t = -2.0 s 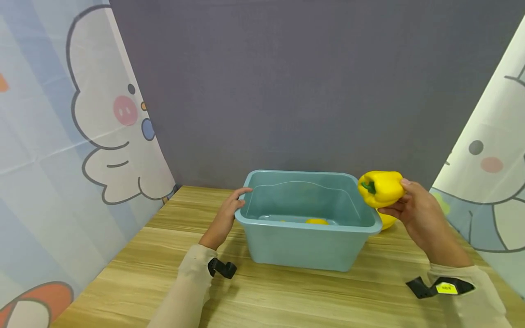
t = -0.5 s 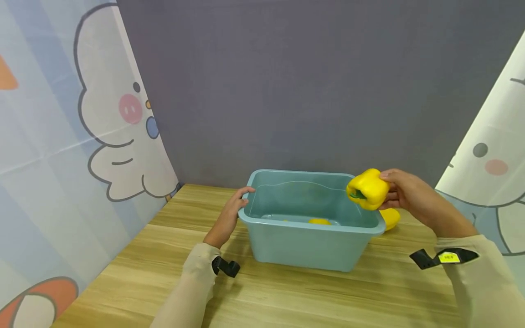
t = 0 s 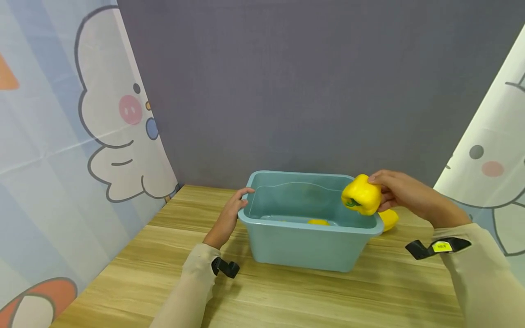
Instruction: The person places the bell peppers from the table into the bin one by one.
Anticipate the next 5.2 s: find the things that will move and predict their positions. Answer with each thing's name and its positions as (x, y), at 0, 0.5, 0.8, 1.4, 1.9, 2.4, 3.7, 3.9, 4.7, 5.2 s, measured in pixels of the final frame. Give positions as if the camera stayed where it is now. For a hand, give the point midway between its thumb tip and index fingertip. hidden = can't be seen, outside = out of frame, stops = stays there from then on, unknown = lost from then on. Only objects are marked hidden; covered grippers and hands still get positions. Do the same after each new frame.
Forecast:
yellow bell pepper: (362, 196) (358, 195) (355, 194) (345, 190) (331, 186) (321, 185) (304, 188) (271, 215) stops
right hand: (373, 183) (367, 182) (362, 183) (351, 180) (338, 176) (327, 175) (306, 178) (306, 176) (317, 175) (340, 172)

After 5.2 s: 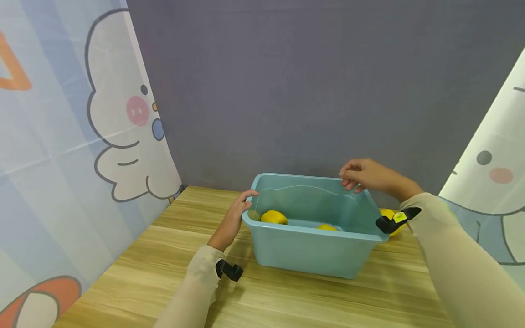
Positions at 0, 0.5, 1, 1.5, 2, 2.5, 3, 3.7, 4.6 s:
right hand: (344, 176) (368, 173) (381, 185) (384, 195) (396, 202) (396, 207) (394, 216) (396, 220) (390, 224)

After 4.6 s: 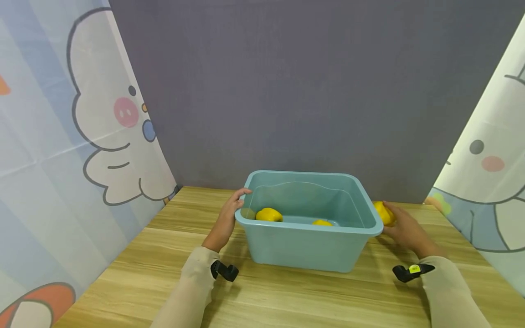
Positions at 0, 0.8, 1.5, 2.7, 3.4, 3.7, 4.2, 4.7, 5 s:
right hand: (385, 218) (386, 218) (388, 219) (392, 219) (394, 216) (397, 214) (399, 213) (399, 211) (403, 208)

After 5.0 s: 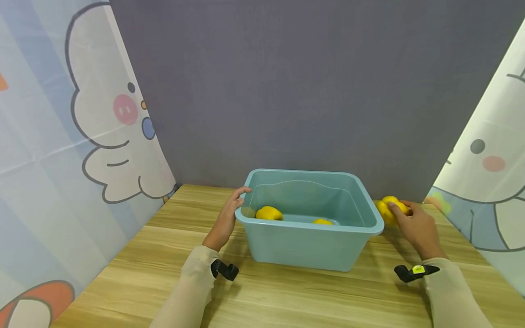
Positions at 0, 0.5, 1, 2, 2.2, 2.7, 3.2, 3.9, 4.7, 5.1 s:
yellow bell pepper: (390, 210) (391, 209) (395, 207) (402, 199) (404, 197) (406, 194) (408, 192) (407, 186) (396, 184) (393, 183)
right hand: (403, 208) (406, 206) (411, 205) (421, 197) (422, 195) (427, 191) (429, 188) (428, 182) (419, 179) (413, 179)

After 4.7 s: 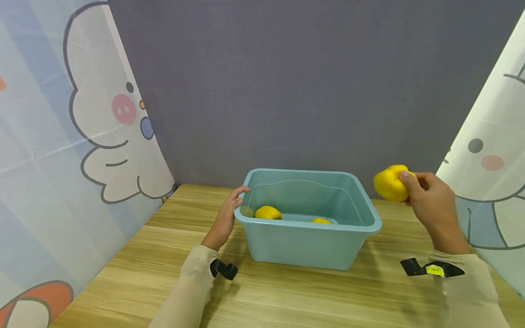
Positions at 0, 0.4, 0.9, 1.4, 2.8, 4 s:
yellow bell pepper: (393, 183) (390, 182) (381, 183) (373, 184) (367, 181) (353, 187)
right hand: (415, 178) (410, 178) (400, 179) (390, 180) (381, 174) (360, 177)

